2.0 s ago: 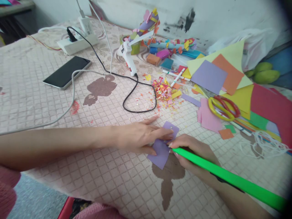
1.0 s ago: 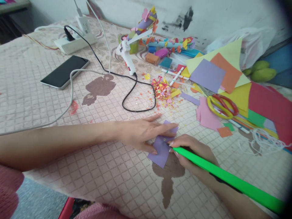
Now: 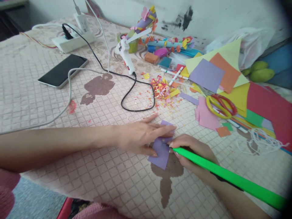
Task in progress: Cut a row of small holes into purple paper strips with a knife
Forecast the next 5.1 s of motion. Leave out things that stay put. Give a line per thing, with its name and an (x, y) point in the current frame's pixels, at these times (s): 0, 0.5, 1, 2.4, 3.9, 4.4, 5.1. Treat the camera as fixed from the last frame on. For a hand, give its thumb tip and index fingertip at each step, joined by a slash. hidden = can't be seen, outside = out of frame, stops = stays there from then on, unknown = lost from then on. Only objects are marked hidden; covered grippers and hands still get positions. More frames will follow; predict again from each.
green craft knife: (223, 173) (222, 175) (222, 174) (223, 176) (224, 178) (224, 181) (224, 180)
left hand: (157, 156)/(179, 130) (158, 157)/(178, 132) (159, 158)/(179, 134) (160, 158)/(180, 132) (150, 165)/(167, 155) (149, 178)/(169, 159) (149, 177)/(169, 156)

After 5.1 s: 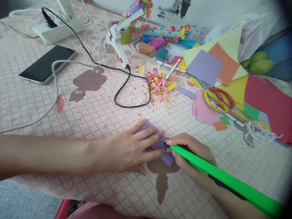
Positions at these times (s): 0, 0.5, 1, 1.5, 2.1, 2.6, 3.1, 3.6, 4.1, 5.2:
left hand: (145, 174)/(165, 153) (143, 171)/(164, 153) (145, 174)/(166, 151) (144, 170)/(164, 151) (144, 171)/(163, 151) (142, 165)/(164, 152) (142, 169)/(164, 153) (142, 168)/(163, 153) (144, 175)/(163, 152) (141, 153)/(162, 151)

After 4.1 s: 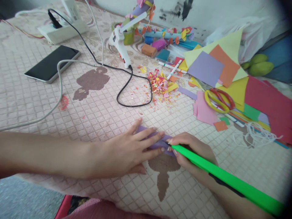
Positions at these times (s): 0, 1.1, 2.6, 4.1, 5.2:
purple paper strip: (158, 142) (158, 143) (158, 144) (158, 147) (160, 148)
left hand: (146, 173)/(165, 151) (143, 151)/(164, 149) (157, 150)/(170, 137) (159, 156)/(178, 136) (160, 158)/(178, 136)

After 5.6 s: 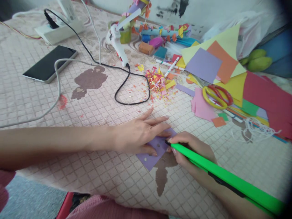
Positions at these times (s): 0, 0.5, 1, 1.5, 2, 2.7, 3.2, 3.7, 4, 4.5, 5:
purple paper strip: (158, 146) (158, 148) (159, 148) (160, 149) (160, 149) (161, 149) (161, 149) (161, 149) (163, 149) (164, 150) (165, 150)
left hand: (156, 154)/(175, 131) (161, 158)/(173, 134) (159, 152)/(172, 133) (161, 156)/(170, 136) (158, 152)/(174, 135) (160, 153)/(171, 137) (159, 154)/(175, 137) (158, 152)/(174, 133) (161, 154)/(173, 134) (161, 152)/(172, 136) (161, 152)/(169, 136)

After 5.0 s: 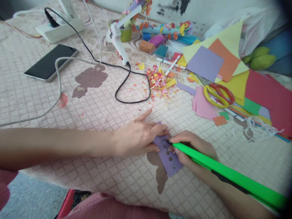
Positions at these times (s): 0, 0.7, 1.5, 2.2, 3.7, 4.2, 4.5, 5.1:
green craft knife: (224, 170) (224, 170) (223, 173) (224, 173) (224, 175) (227, 175) (226, 173) (225, 176)
left hand: (161, 150)/(169, 135) (162, 150)/(172, 136) (160, 147)/(176, 130) (160, 149)/(172, 129) (161, 148)/(167, 135) (153, 153)/(164, 147) (149, 169)/(166, 154) (151, 177)/(164, 152)

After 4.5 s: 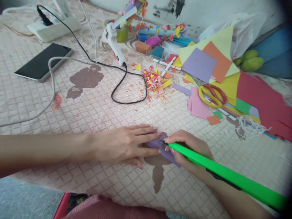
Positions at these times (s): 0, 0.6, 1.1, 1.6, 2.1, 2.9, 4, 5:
left hand: (145, 169)/(162, 154) (147, 177)/(161, 151) (142, 166)/(162, 151) (143, 174)/(162, 152) (140, 163)/(160, 152) (141, 170)/(161, 154) (144, 170)/(161, 151) (146, 173)/(162, 151)

